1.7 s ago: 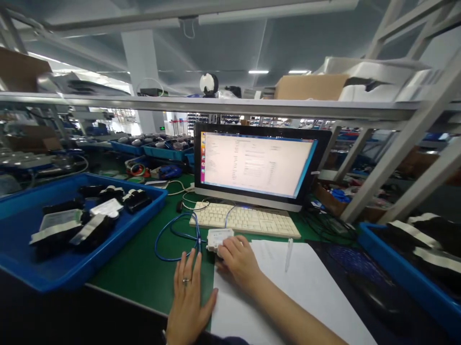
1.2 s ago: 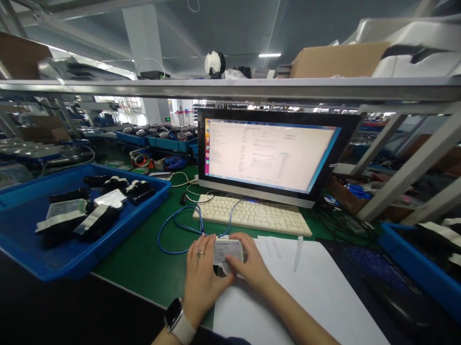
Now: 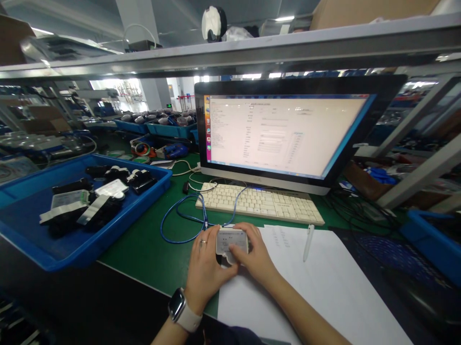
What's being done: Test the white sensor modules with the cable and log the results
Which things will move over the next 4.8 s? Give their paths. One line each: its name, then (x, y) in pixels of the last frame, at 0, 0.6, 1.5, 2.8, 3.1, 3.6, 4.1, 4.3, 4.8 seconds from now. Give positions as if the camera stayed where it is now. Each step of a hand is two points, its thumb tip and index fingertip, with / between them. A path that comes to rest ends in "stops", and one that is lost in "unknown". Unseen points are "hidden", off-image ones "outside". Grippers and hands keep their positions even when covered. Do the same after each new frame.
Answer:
left hand: (230, 256)/(220, 228) (230, 257)/(220, 228) (230, 256)/(220, 228) (231, 257)/(221, 228) (230, 257)/(221, 229) (231, 257)/(222, 228) (232, 256)/(221, 228) (231, 257)/(221, 229) (222, 248)/(209, 223)

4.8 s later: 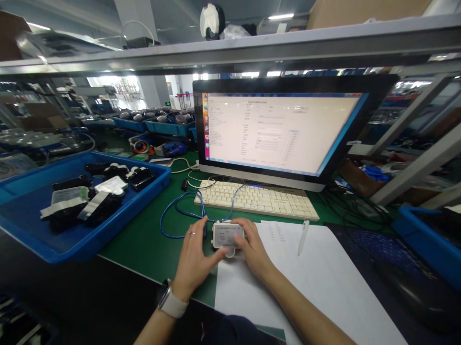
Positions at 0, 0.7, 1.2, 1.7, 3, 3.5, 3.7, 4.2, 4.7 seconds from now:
blue cable with probe plug: (204, 223) (203, 213) (221, 221) (223, 226) (222, 235) stops
black computer mouse: (411, 292) (411, 292) (411, 292) (411, 292) (401, 289) stops
left hand: (219, 241)/(207, 218) (203, 216)/(199, 209) (220, 227)/(216, 214) (220, 232)/(220, 223) (217, 238)/(224, 230) stops
right hand: (236, 233)/(231, 225) (243, 231)/(232, 220) (243, 230)/(232, 220) (242, 231)/(232, 221) (386, 287)/(381, 265) unknown

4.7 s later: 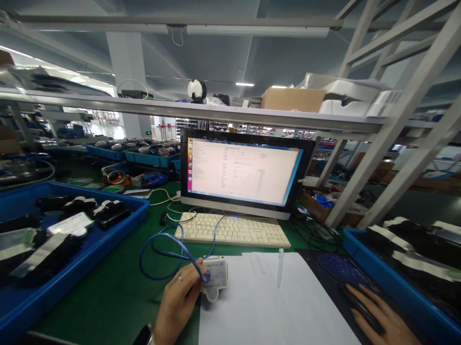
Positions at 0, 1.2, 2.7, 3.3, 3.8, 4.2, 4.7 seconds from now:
blue cable with probe plug: (205, 276) (175, 299) stops
white pen: (280, 267) (283, 263) (280, 273) (280, 272) (280, 272) (280, 272) (292, 277)
right hand: (355, 310)/(348, 288) (280, 264)/(287, 274) (262, 271)/(269, 281) (263, 271)/(271, 281) (264, 271)/(270, 280) (264, 272)/(271, 281) (271, 258)/(269, 266)

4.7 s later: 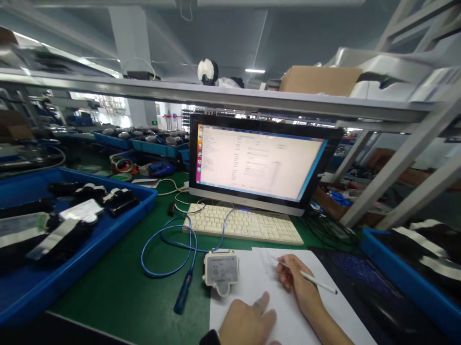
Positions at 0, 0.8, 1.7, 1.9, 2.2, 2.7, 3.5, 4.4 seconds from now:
left hand: outside/(270, 319) outside/(269, 316) outside/(272, 318) outside/(273, 318) (276, 340)/(272, 318) stops
right hand: (285, 256)/(281, 263) (297, 255)/(288, 269) (290, 252)/(291, 265) (281, 256)/(292, 273) (282, 264)/(291, 275) (281, 265)/(290, 275) (283, 265)/(292, 275) (285, 265)/(294, 276)

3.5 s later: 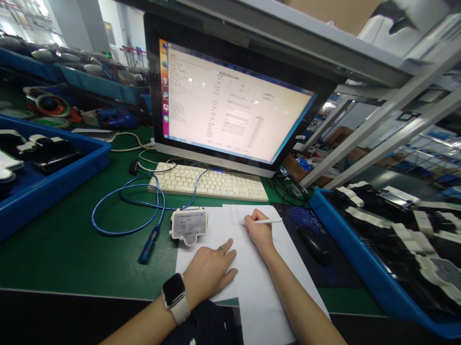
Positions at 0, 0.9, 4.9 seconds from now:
white pen: (264, 221) (264, 221) (273, 230)
left hand: (233, 271)/(233, 255) (234, 271)/(234, 255) (190, 265)/(193, 241)
right hand: (248, 217)/(254, 224) (249, 217)/(256, 225) (334, 209)/(348, 184)

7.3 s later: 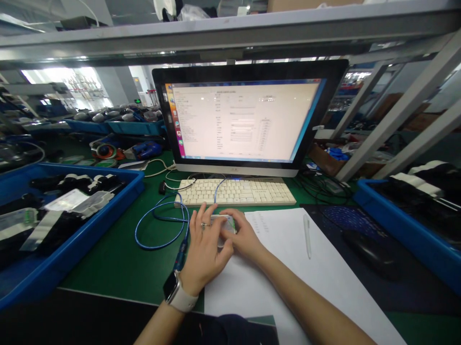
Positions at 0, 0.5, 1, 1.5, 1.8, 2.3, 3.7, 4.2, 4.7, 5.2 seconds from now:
blue cable with probe plug: (180, 257) (180, 257) (180, 257) (180, 257) (180, 257) (180, 257) (180, 257) (180, 257) (180, 257) (175, 240)
left hand: (225, 239)/(227, 221) (230, 237)/(228, 223) (232, 238)/(229, 227) (233, 240)/(229, 229) (233, 239)/(232, 229) (236, 242)/(241, 232) (240, 270)/(224, 274) (242, 276)/(225, 274) (203, 250)/(195, 243) (179, 242)/(176, 233)
right hand: (219, 229)/(219, 218) (220, 229)/(221, 217) (220, 229)/(220, 217) (220, 230)/(220, 217) (221, 229)/(219, 217) (218, 228)/(221, 215) (221, 231)/(221, 216) (221, 231)/(221, 216) (222, 226)/(220, 217) (222, 251)/(218, 213)

